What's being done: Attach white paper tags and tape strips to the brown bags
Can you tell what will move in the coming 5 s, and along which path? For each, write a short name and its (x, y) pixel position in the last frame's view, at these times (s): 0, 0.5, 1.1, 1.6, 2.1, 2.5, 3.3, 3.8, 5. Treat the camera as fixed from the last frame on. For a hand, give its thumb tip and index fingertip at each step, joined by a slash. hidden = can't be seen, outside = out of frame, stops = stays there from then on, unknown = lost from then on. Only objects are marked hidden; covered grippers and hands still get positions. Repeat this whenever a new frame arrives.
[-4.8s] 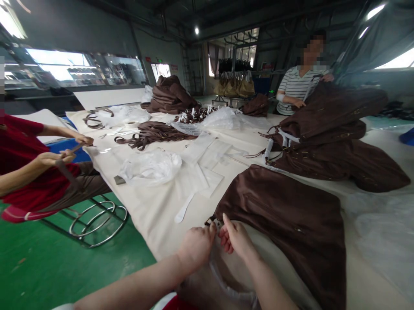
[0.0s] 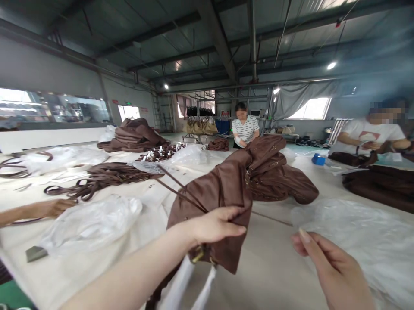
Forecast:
brown leather bag: (213, 207) (222, 246) (223, 234) stops
long white paper strip: hidden hidden hidden hidden (248, 243) (197, 296) (181, 295) (168, 295) outside
left hand: (249, 237)/(250, 215) outside/(244, 291) (226, 290)/(234, 266) (222, 287)/(232, 267) (217, 257)/(223, 263) (210, 255)/(212, 261) unknown
right hand: (299, 237)/(296, 238) (267, 235)/(267, 244) (374, 279)/(378, 277) (381, 286)/(382, 294) (273, 298)/(267, 282) (213, 277)/(209, 273) (234, 254)/(234, 252) (233, 251)/(233, 264) (230, 257)/(234, 256)

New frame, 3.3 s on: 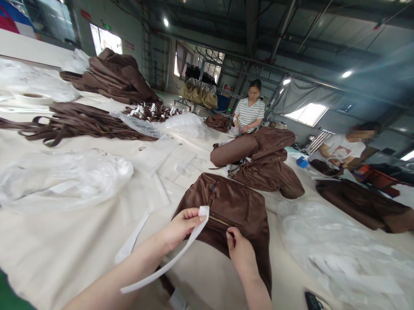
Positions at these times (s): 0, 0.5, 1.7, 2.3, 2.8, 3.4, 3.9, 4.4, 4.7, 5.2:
long white paper strip: (191, 272) (180, 272) (180, 287) (180, 285) (192, 298) (212, 276) (219, 264) (220, 264) (212, 266) (217, 255)
right hand: (232, 234)/(230, 231) (236, 233)/(232, 243) (241, 242)/(242, 240) (228, 244)/(220, 240) (235, 241)/(223, 242) (249, 240)/(243, 231) (245, 245)/(237, 230) (244, 246)/(238, 233) (244, 246)/(238, 234) (237, 232)/(234, 241)

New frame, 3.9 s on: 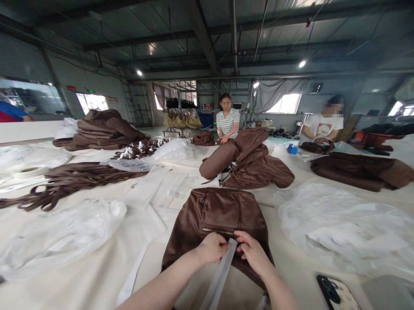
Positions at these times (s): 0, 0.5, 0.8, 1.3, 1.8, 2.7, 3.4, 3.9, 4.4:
long white paper strip: (221, 274) (223, 273) (216, 278) (220, 265) (231, 236) stops
left hand: (234, 245)/(225, 258) (232, 240)/(229, 253) (233, 238)/(232, 248) (232, 235)/(234, 244) (229, 243)/(232, 239) (231, 241)/(234, 251) (230, 239)/(231, 248) (231, 239)/(234, 248) (230, 242)/(232, 251)
right hand: (244, 246)/(234, 234) (243, 247)/(236, 236) (243, 247)/(235, 238) (235, 236)/(235, 247) (234, 237)/(234, 246) (233, 235)/(234, 248) outside outside (360, 286)/(357, 284)

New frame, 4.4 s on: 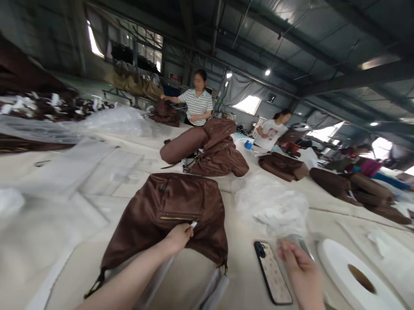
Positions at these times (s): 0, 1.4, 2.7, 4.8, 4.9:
long white paper strip: (193, 226) (169, 264) (196, 227) (192, 258) (192, 258)
left hand: (190, 229)/(191, 237) (197, 224)/(190, 239) (191, 231)/(192, 236) (132, 210)/(121, 216) (133, 211)/(122, 216)
right hand: (283, 247)/(279, 245) (193, 235)/(189, 242) (195, 227)/(196, 238) unknown

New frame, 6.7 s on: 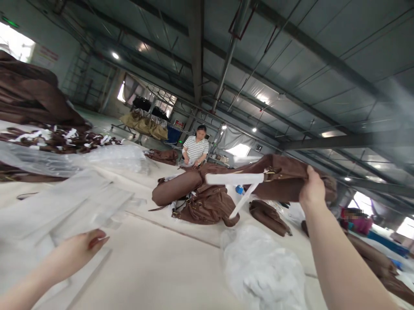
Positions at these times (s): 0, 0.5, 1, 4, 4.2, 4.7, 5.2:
brown leather bag: (288, 178) (266, 213) stops
brown leather bag: (177, 187) (177, 187) (177, 187) hidden (175, 289) (174, 291) (161, 288)
right hand: (299, 171)/(288, 171) (234, 232)/(235, 237) unknown

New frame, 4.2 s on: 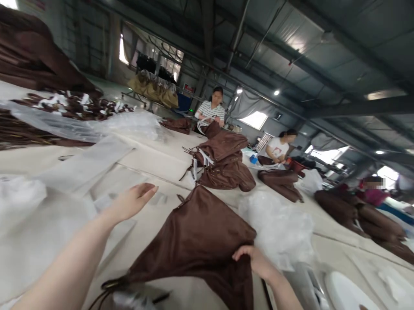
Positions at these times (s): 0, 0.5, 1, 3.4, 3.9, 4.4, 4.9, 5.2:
brown leather bag: (201, 237) (201, 240) (190, 237) (207, 237) stops
small white paper tag: hidden hidden hidden hidden (194, 232) (257, 245) (223, 245) (195, 255)
bunch of white paper tags: hidden hidden hidden hidden (197, 243) (256, 264) (253, 268) (253, 268)
left hand: (157, 187)/(155, 190) (168, 225)/(163, 222) (152, 226)/(158, 220) outside (202, 237)/(204, 234) (261, 251)/(260, 261) (229, 249)/(227, 249) (203, 257)/(195, 257)
right hand: (242, 263)/(238, 263) (247, 261)/(247, 250) (227, 256)/(228, 240) unknown

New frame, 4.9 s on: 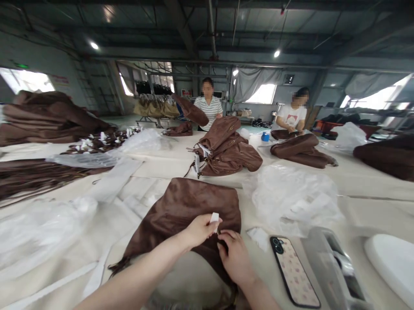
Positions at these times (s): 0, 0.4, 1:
small white paper tag: (215, 220) (191, 233) (199, 238)
left hand: (219, 223)/(221, 224) (196, 233)/(193, 235) (201, 238)/(198, 246)
right hand: (223, 245)/(218, 239) (228, 229)/(226, 225) (212, 228)/(211, 238)

